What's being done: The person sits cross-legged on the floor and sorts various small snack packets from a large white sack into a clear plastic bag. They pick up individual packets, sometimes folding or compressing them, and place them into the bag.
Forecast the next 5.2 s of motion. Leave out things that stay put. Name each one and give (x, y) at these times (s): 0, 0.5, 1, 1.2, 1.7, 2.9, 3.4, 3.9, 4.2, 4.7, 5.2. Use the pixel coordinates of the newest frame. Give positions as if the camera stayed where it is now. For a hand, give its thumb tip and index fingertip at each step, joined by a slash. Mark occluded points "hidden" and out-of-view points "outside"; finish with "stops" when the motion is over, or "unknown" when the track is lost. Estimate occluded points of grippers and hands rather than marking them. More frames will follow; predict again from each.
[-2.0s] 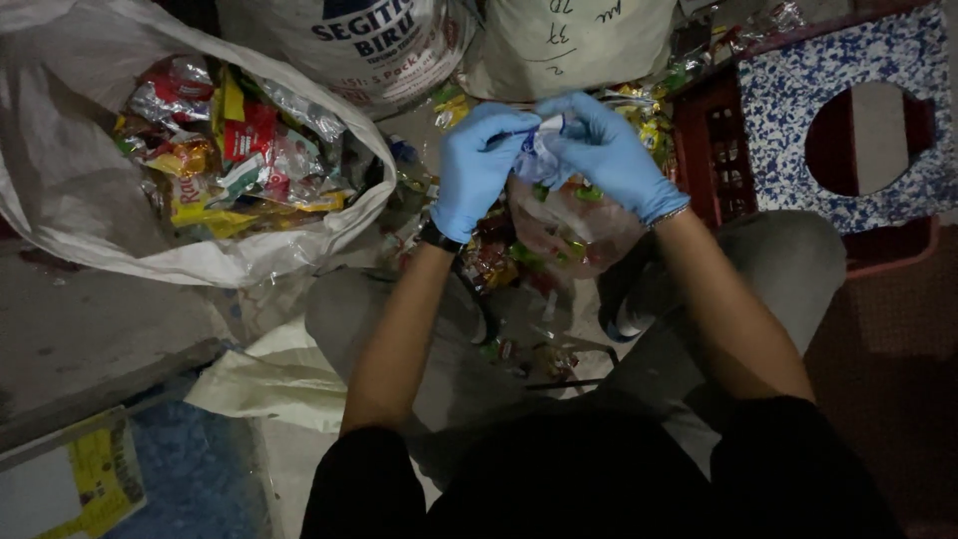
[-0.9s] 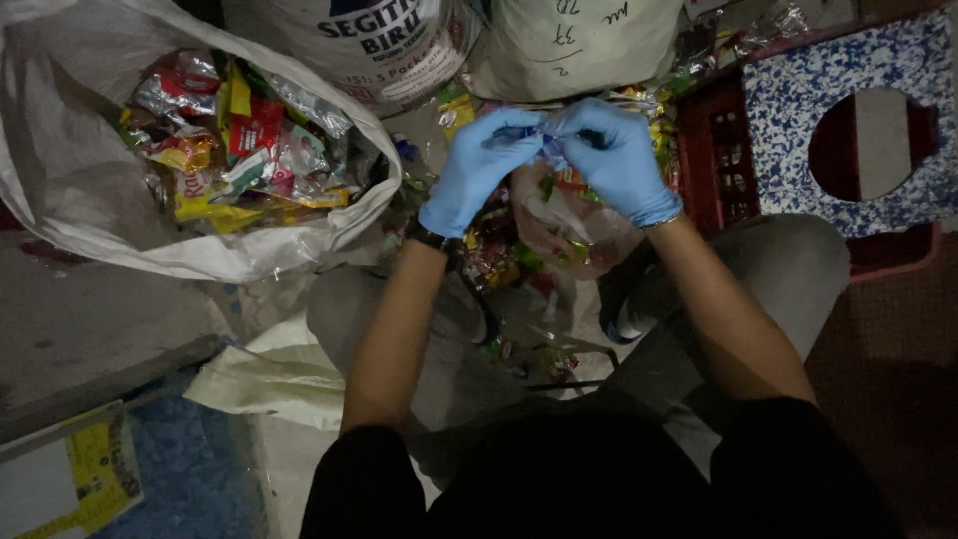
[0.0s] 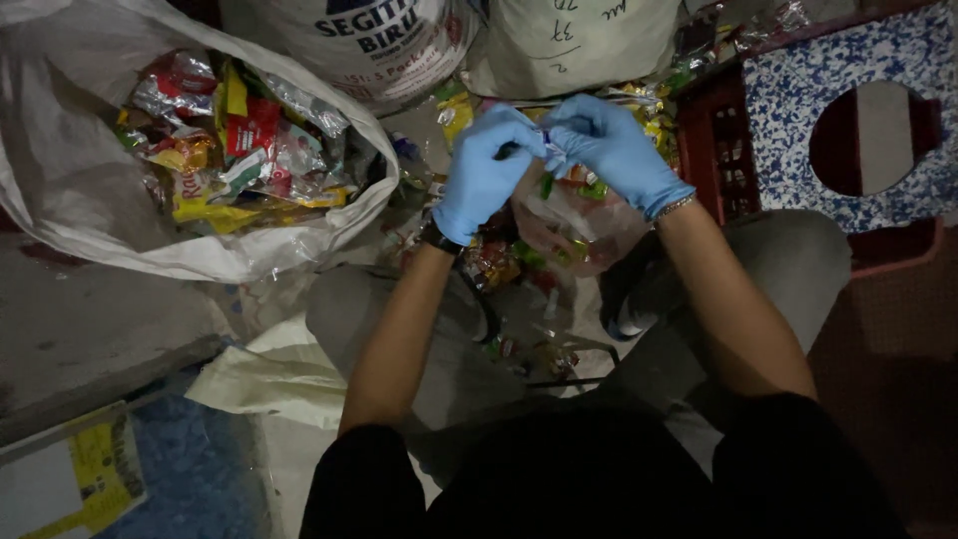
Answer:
blue and white wrapper: (548, 144) (550, 135) (537, 137) (548, 123) hidden hidden hidden hidden hidden hidden hidden
red-edged silver packet: hidden hidden hidden hidden hidden hidden (558, 153) (547, 133) (551, 132) (540, 131) (334, 117)
left hand: (538, 153)/(536, 151) (546, 152)/(545, 123) (522, 133)/(523, 114) (545, 144)/(542, 118) (419, 131)/(437, 96) (494, 135)/(508, 125) (522, 147)/(520, 120) (527, 125)/(532, 107) (531, 127)/(535, 110) (524, 134)/(536, 113) (240, 102)/(165, 73)
right hand: (555, 141)/(545, 121) (560, 145)/(558, 131) (546, 146)/(540, 137) (551, 138)/(564, 111) (571, 120)/(560, 120) (568, 197)/(570, 195) (571, 142)/(565, 150) (572, 123)/(555, 101) (581, 120)/(557, 112) (567, 131)/(561, 117) (585, 105)/(576, 97)

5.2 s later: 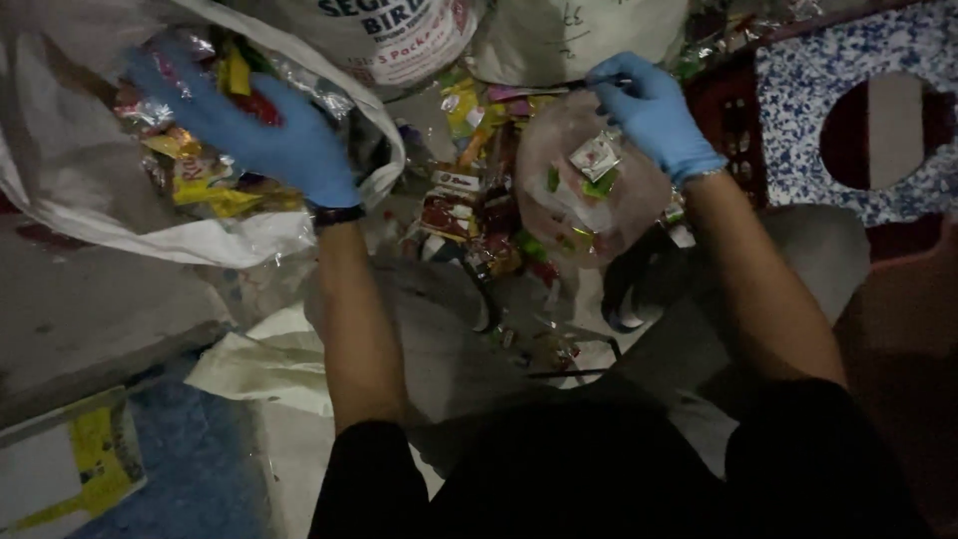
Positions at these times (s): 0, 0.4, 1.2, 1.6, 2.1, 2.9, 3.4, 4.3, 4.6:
red-edged silver packet: (345, 100) (180, 87) stops
green sachet: hidden hidden hidden (566, 141) (542, 109) (244, 78) (273, 92) stops
left hand: (247, 85)/(171, 53) (451, 83)/(465, 55) (491, 104)/(510, 102) (543, 127)/(530, 108) (522, 107)/(529, 93) (256, 50)/(256, 5) (506, 90)/(506, 85) (506, 117)/(508, 116) (510, 114)/(512, 107)
right hand: (601, 90)/(592, 82) (591, 177)/(589, 164) (584, 175)/(586, 165) (581, 114)/(569, 113) (608, 67)/(593, 65) (611, 81)/(588, 75) (561, 169)/(555, 160) (571, 201)/(568, 190) (572, 189)/(562, 170)

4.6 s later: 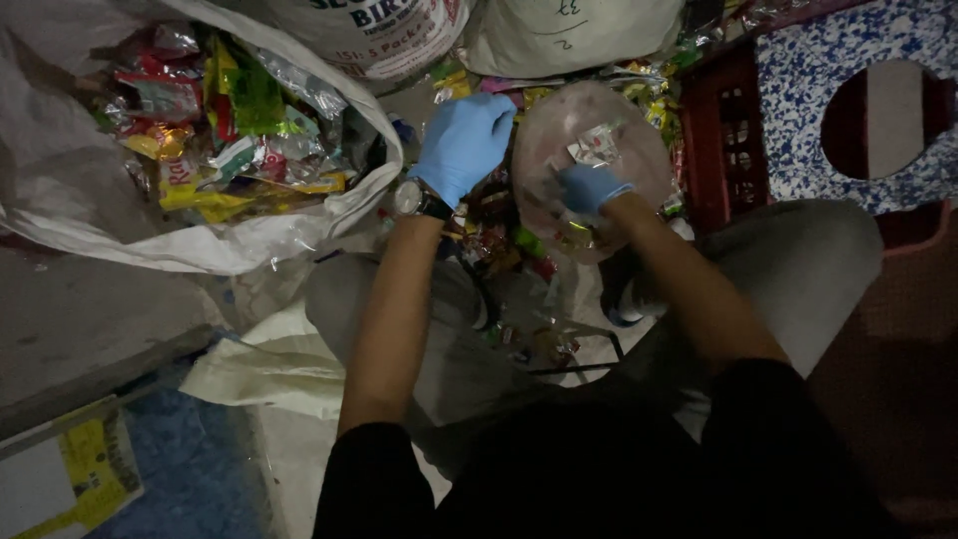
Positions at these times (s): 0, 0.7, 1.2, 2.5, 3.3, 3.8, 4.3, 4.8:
small green sachet: (550, 165) (471, 64) hidden (208, 137) stops
silver foil sachet: (594, 147) (594, 147) (592, 147) (558, 89) (200, 48) (187, 70) (174, 94) (174, 94)
silver foil sachet: hidden hidden hidden hidden (608, 60) (581, 64) (562, 82) (489, 67)
left hand: (504, 118)/(507, 111) (448, 46)/(466, 31) (252, 85)/(219, 36) (535, 119)/(540, 97) (195, 74)/(142, 52) (550, 113)/(547, 62) (566, 113)/(544, 69) (489, 86)/(470, 50)
right hand: (566, 190)/(556, 171) (599, 72)/(579, 59) (597, 175)/(599, 157) (593, 107)/(588, 88) (637, 81)/(630, 67) (612, 78)/(610, 60) (589, 94)/(586, 77) (611, 73)/(618, 46)

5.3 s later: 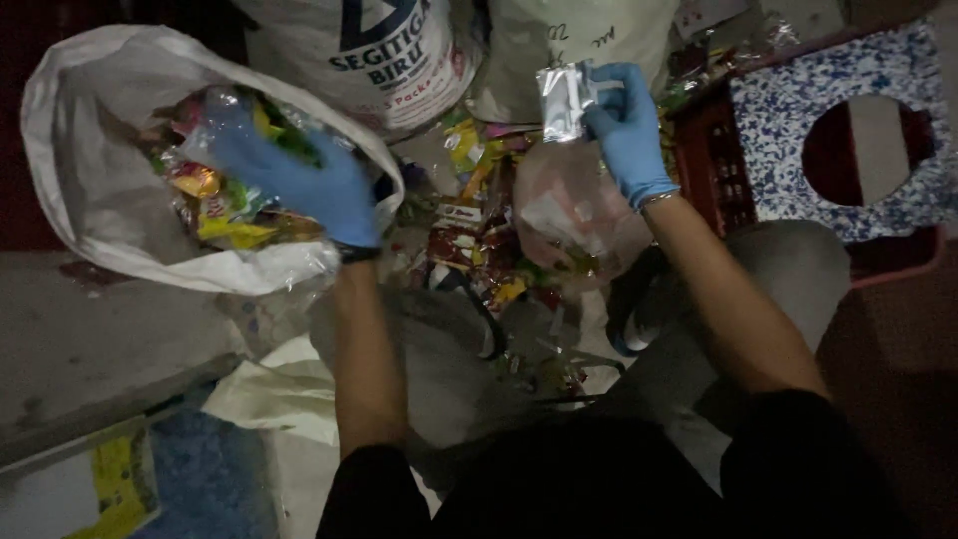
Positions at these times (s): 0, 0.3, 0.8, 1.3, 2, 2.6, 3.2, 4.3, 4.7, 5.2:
silver foil sachet: (202, 142) (307, 173) (307, 173) (307, 173) (307, 173) (307, 173) (307, 173) hidden hidden hidden
silver foil sachet: (566, 102) (543, 118) (541, 148) (544, 139) (540, 139) (544, 148) (541, 157) hidden hidden hidden
left hand: (304, 121)/(230, 114) (537, 146)/(510, 108) (516, 133)/(519, 124) (521, 140)/(524, 121) (510, 140)/(523, 129) (531, 150)/(534, 138) (536, 155)/(539, 152) (323, 119)/(304, 96) (300, 113)/(256, 96) (433, 126)/(440, 90)
right hand: (592, 118)/(594, 78) (569, 130)/(565, 109) (554, 133)/(544, 126) (572, 116)/(553, 102) (565, 133)/(551, 131) (554, 143)/(551, 148) (548, 152)/(552, 168) (580, 137)/(563, 135) (573, 166)/(572, 157) (580, 259)/(582, 254)

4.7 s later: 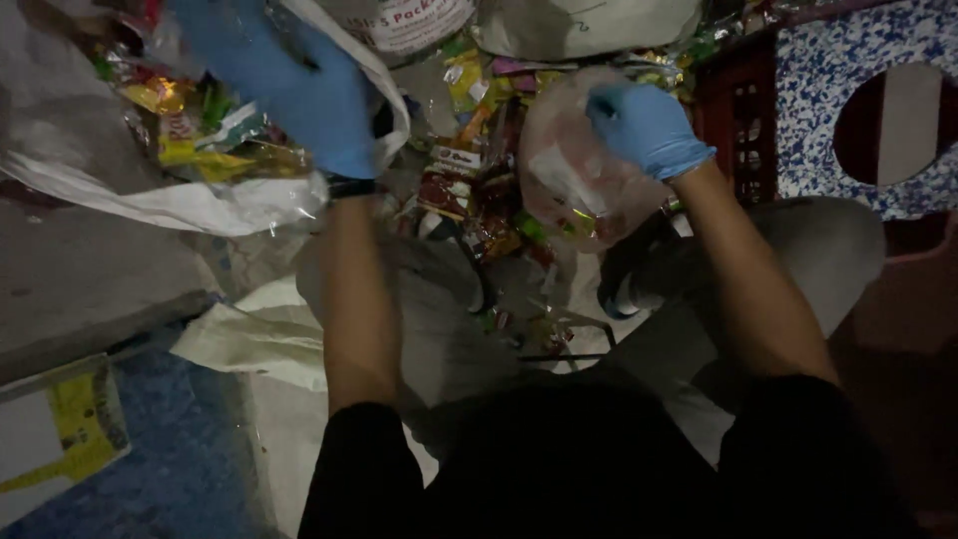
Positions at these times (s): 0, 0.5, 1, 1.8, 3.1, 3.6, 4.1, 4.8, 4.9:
red snack packet: hidden hidden (576, 115) (549, 50) (178, 55) stops
shiny silver wrapper: hidden hidden hidden hidden (365, 37) (262, 44) (305, 92) stops
pink candy wrapper: hidden hidden hidden hidden (576, 102) (572, 96) (570, 91) (550, 86) (542, 88)
lime green sachet: hidden hidden (596, 134) (612, 103) (601, 94) (599, 87) (602, 81) (608, 67) (611, 67)
left hand: (279, 15)/outside (448, 50)/(463, 1) (537, 99)/(543, 59) (510, 59)/(513, 39) (345, 22)/outside (214, 43)/(199, 27) (518, 74)/(507, 25) (524, 81)/(529, 61) (519, 80)/(528, 61)
right hand: (596, 114)/(595, 103) (579, 216)/(581, 211) (616, 133)/(614, 121) (635, 100)/(630, 83) (609, 89)/(601, 54) (607, 85)/(602, 53) (619, 78)/(610, 52) (633, 63)/(634, 49) (633, 57)/(636, 47)

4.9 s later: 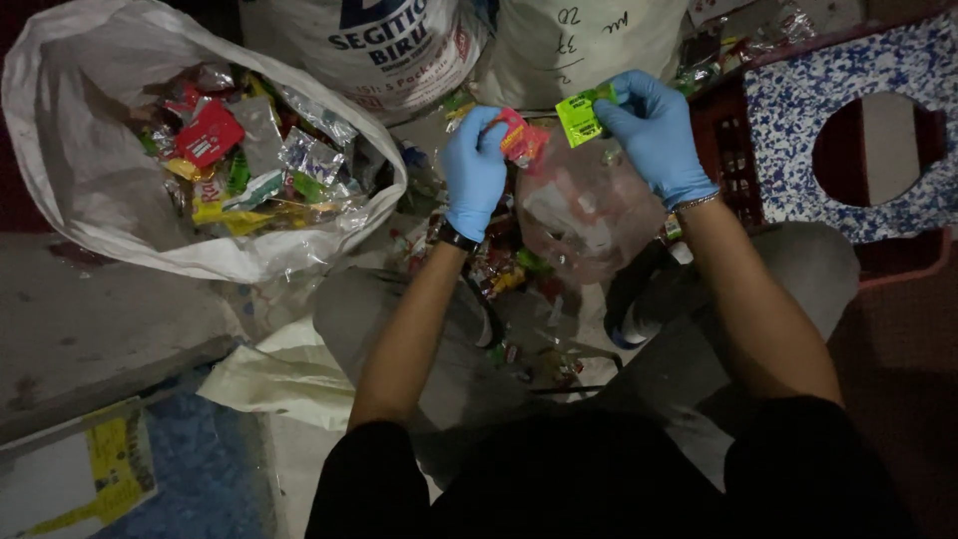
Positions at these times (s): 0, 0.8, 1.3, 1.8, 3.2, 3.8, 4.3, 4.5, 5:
pink candy wrapper: (519, 139) (534, 129) (264, 95) (250, 163) stops
pink candy wrapper: hidden (561, 132) (561, 123) (558, 123) (539, 114) (532, 108) (193, 107) (189, 106) (180, 103)
lime green sachet: (582, 117) (558, 151) (564, 143) (562, 143) (569, 136) (557, 144) (559, 137) (558, 129) (548, 137)
left hand: (500, 133)/(506, 117) (518, 129)/(511, 111) (243, 103)/(237, 88) (431, 115)/(414, 66) (527, 133)/(519, 118) (523, 125)/(520, 108) (216, 130)/(162, 115) (274, 122)/(189, 113) (536, 146)/(534, 124)
right hand: (601, 107)/(603, 99) (575, 134)/(570, 116) (581, 122)/(576, 111) (579, 124)/(575, 114) (576, 130)/(575, 114) (575, 131)/(566, 114) (577, 121)/(561, 115) (579, 126)/(559, 105) (572, 139)/(561, 121)

